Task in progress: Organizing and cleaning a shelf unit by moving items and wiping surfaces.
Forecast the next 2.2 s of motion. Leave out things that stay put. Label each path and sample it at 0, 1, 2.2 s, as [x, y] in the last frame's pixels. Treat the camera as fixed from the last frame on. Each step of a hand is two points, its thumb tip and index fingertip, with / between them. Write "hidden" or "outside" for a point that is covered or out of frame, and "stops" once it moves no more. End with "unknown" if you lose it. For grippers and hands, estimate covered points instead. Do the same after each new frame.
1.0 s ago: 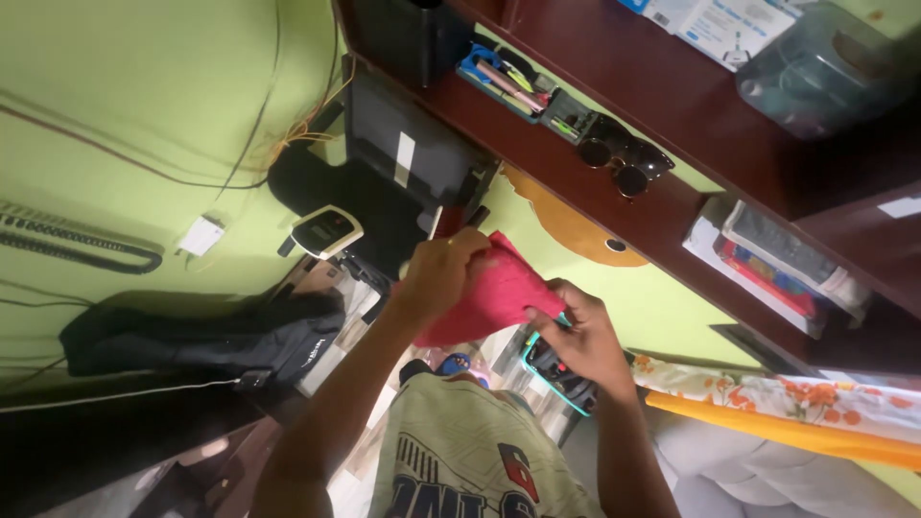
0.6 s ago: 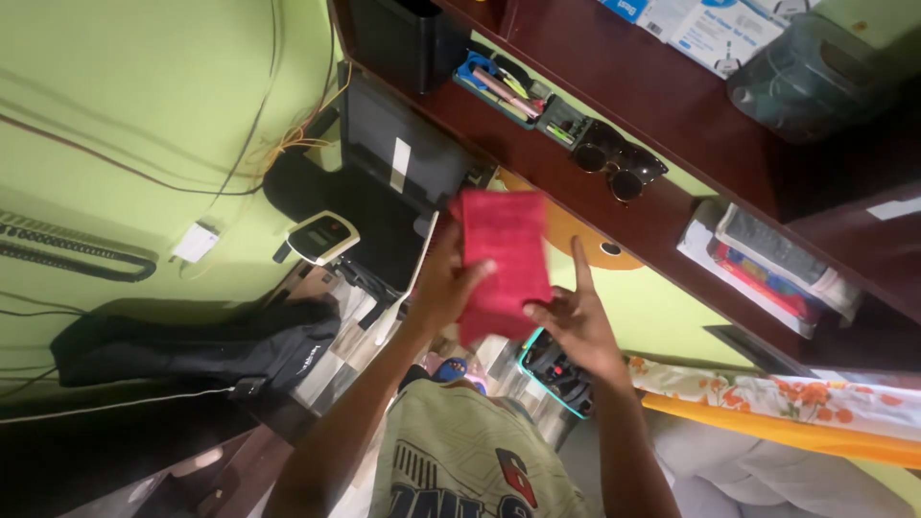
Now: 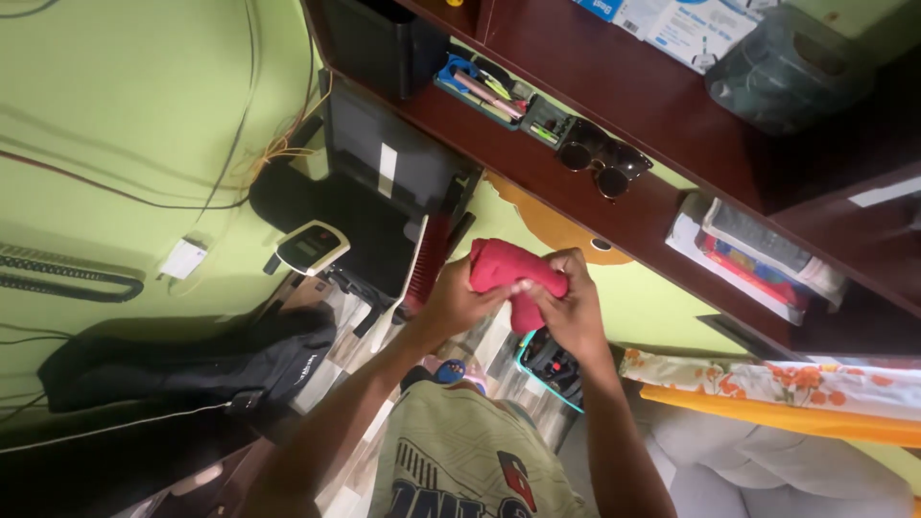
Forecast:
red cloth: [515, 278] [509, 179] [737, 327]
left hand: [514, 292]/[504, 261] [511, 204]/[541, 177] [730, 356]/[769, 339]
right hand: [529, 283]/[549, 270] [630, 294]/[636, 282] [760, 425]/[768, 417]

